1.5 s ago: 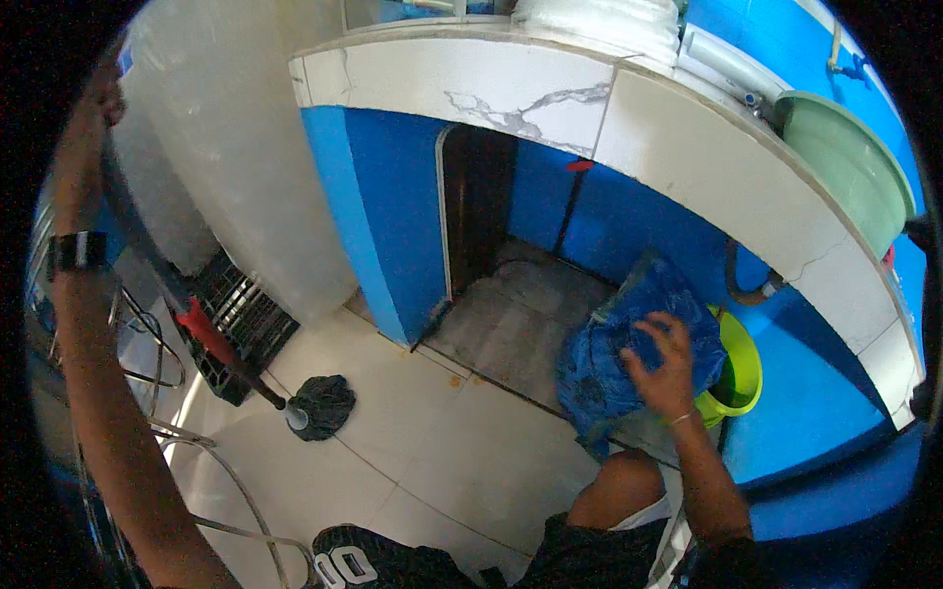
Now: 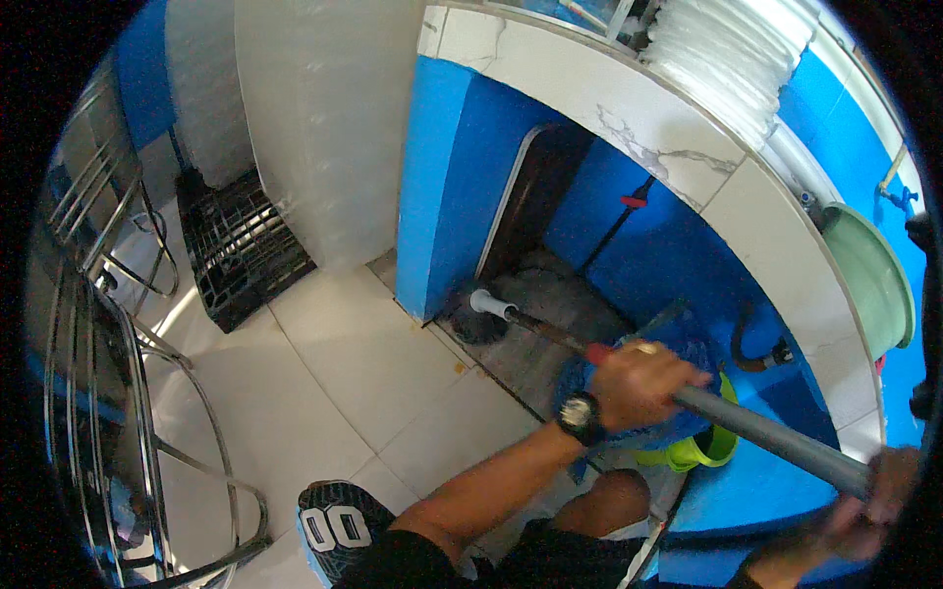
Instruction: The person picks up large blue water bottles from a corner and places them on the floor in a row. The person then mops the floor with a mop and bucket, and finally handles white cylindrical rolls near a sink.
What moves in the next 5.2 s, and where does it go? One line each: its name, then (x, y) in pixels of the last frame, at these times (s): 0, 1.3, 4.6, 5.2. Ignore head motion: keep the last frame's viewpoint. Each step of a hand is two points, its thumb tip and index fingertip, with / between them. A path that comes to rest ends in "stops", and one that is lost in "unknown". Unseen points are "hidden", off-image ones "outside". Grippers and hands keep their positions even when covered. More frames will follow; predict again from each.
mop with grey and red handle: (601, 355) (600, 384) (626, 419) (610, 348)
left hand: (679, 390)/(686, 374) (612, 369)/(596, 369) (636, 411)/(622, 399) (615, 376)/(620, 343)

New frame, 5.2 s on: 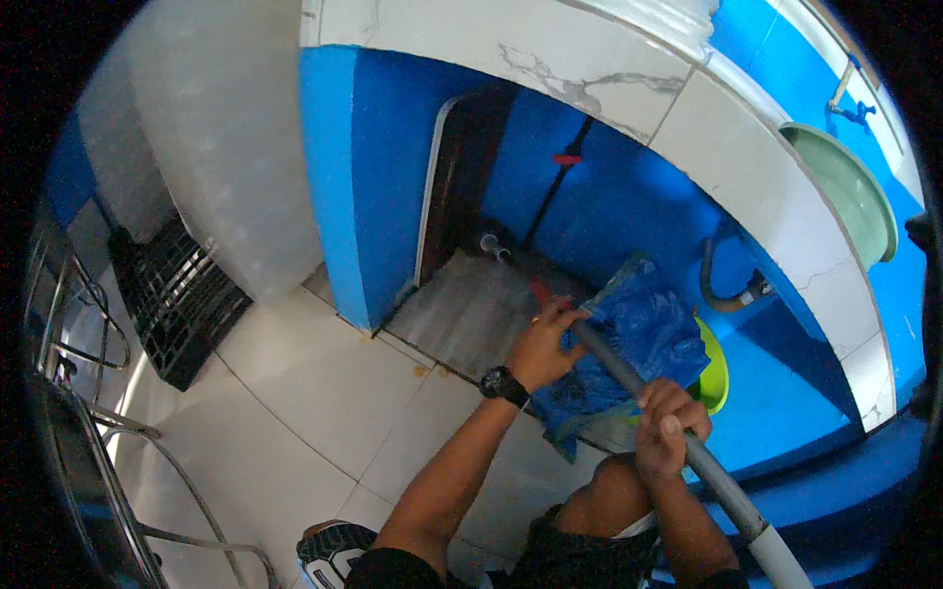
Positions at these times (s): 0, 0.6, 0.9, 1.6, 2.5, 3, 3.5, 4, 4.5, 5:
mop with grey and red handle: (572, 321) (556, 332) (559, 302) (548, 317) (576, 342) (565, 323) (558, 317) (554, 335) (552, 302) (554, 344)
left hand: (584, 348)/(582, 312) (578, 353)/(583, 339) (573, 336)/(573, 298) (588, 335)/(578, 326) (624, 369)/(620, 351) (602, 362)/(603, 329) (585, 350)/(583, 321) (621, 378)/(611, 352) (581, 332)/(569, 311) (632, 368)/(614, 365)
right hand: (671, 426)/(671, 434) (668, 480)/(674, 481) (657, 407)/(664, 415) (675, 466)/(679, 474) (756, 482)/(749, 485) (700, 448)/(703, 454) (643, 424)/(649, 428) (746, 494)/(743, 500) (631, 401)/(639, 414) (741, 528)/(736, 523)

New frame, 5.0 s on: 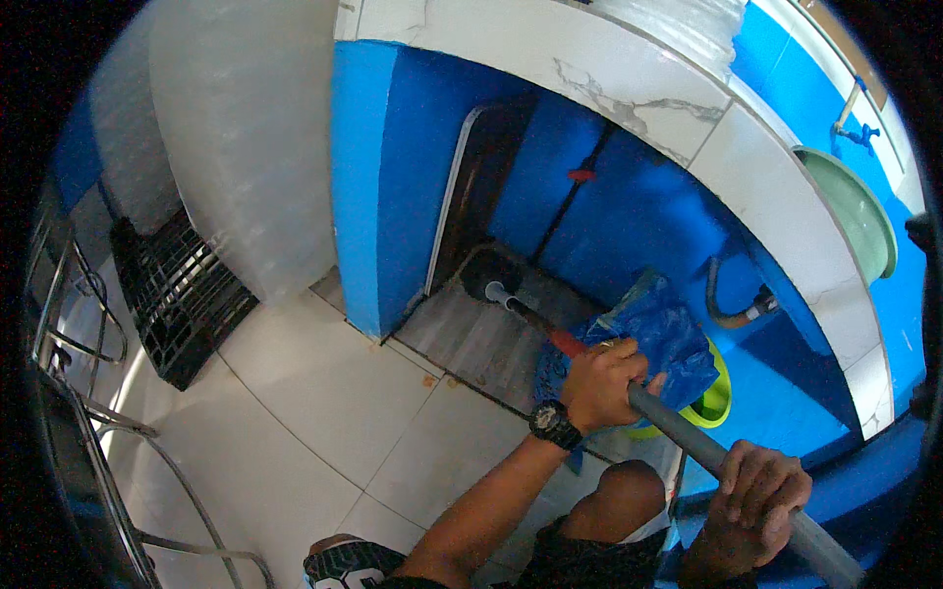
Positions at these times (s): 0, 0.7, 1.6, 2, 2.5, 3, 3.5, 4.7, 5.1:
mop with grey and red handle: (584, 355) (581, 349) (576, 356) (576, 327) (596, 380) (573, 328) (593, 366) (588, 434) (607, 402)
left hand: (650, 379)/(633, 376) (622, 384)/(617, 369) (628, 374)/(621, 376) (605, 352)/(589, 328) (667, 429)/(667, 411) (604, 349)/(588, 327) (678, 401)/(647, 390) (697, 453)/(670, 459) (715, 425)/(685, 423)
right hand: (768, 521)/(760, 518) (729, 500)/(731, 502) (726, 506)/(724, 508) (632, 414)/(642, 428) (793, 562)/(791, 541) (645, 420)/(652, 434) (769, 524)/(767, 512) unknown

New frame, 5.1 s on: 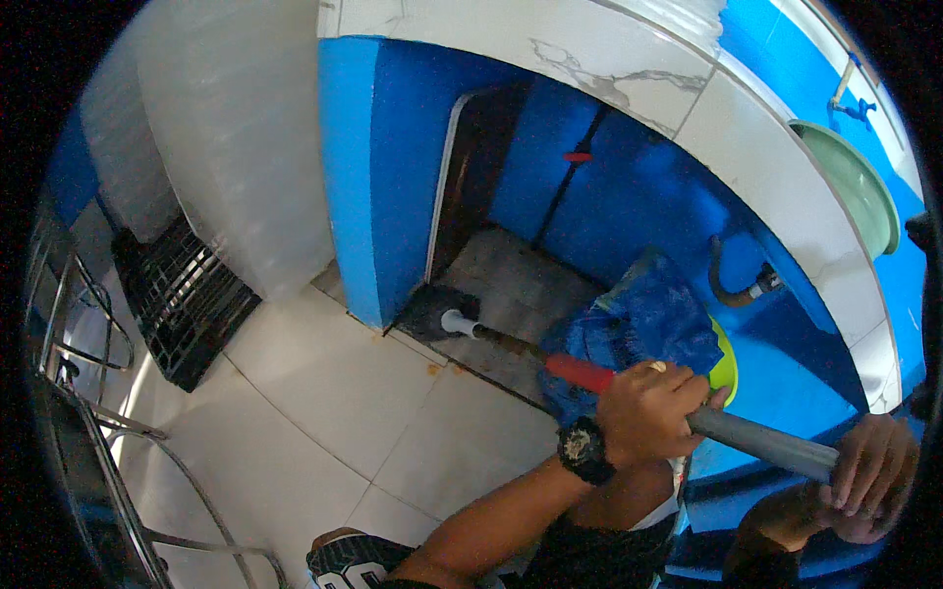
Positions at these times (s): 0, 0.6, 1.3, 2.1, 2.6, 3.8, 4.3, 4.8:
mop with grey and red handle: (604, 383) (580, 310) (610, 337) (531, 166) (506, 259) (484, 262) (473, 260) (486, 207)
pale green plastic basin: (850, 186) (850, 186) (850, 186) (850, 186) (850, 186) (829, 187) stops
left hand: (717, 406)/(686, 403) (603, 335)/(599, 308) (641, 374)/(648, 348) (592, 248)/(502, 167) (303, 249)/(312, 245) (247, 284)/(252, 286) (204, 311)/(226, 323) unknown

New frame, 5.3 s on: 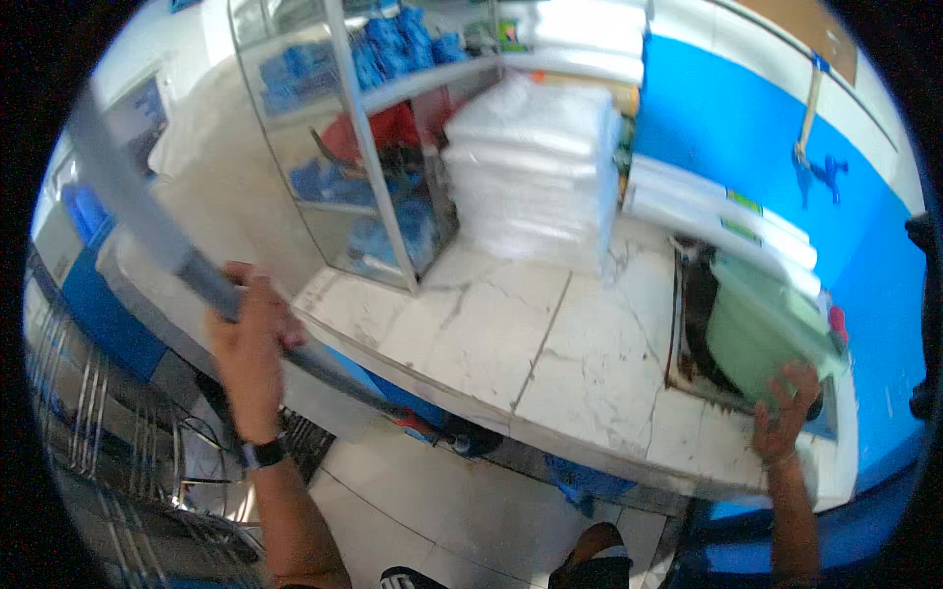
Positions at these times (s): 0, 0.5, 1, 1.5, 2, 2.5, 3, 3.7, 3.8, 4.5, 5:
mop with grey and red handle: (386, 409) (358, 370) (382, 373) (376, 362) (383, 349) (411, 367) (401, 358) (427, 160) stops
white roll with green label: (722, 241) (722, 241) (722, 241) (722, 241) (722, 241) (722, 241) (722, 241) (722, 241) (723, 255) (734, 237) (727, 201)
left hand: (259, 272)/(264, 284) (348, 310)/(339, 322) (384, 349)/(345, 315) (380, 381)/(323, 341) (356, 307)/(334, 304) (369, 325)/(313, 320) (359, 325)/(297, 320) (457, 283)/(404, 254) (587, 297)/(556, 260) (642, 201)/(598, 181) (655, 198)/(599, 193)
right hand: (762, 403)/(774, 379) (763, 457)/(775, 436) (769, 509)/(783, 481) (820, 421)/(817, 423) (827, 329)/(825, 327) (832, 316)/(828, 315) (825, 320)/(823, 319) (798, 281)/(807, 271) (794, 274)/(804, 276) (807, 286)/(814, 284) (789, 273)/(805, 265)

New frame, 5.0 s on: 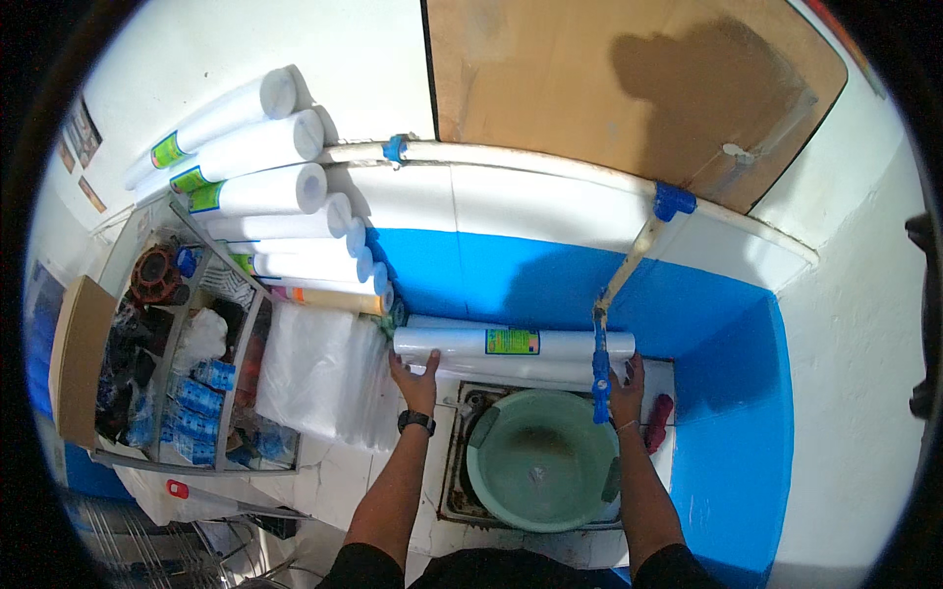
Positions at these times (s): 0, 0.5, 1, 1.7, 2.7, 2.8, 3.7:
pale green plastic basin: (542, 459) (542, 459) (542, 459) (547, 462) (583, 477) (584, 478) (597, 489)
left hand: (438, 353)/(394, 345) (441, 354)/(393, 347) (445, 339)/(394, 351) (494, 406)/(471, 386) (508, 408)/(485, 394) (520, 416)/(504, 405) (522, 396)/(514, 399)
right hand: (607, 370)/(636, 350) (616, 367)/(630, 362) (615, 363)/(624, 356) (606, 447)/(615, 432) (650, 468)/(654, 457) (650, 469)/(654, 458) (664, 489)/(668, 478)

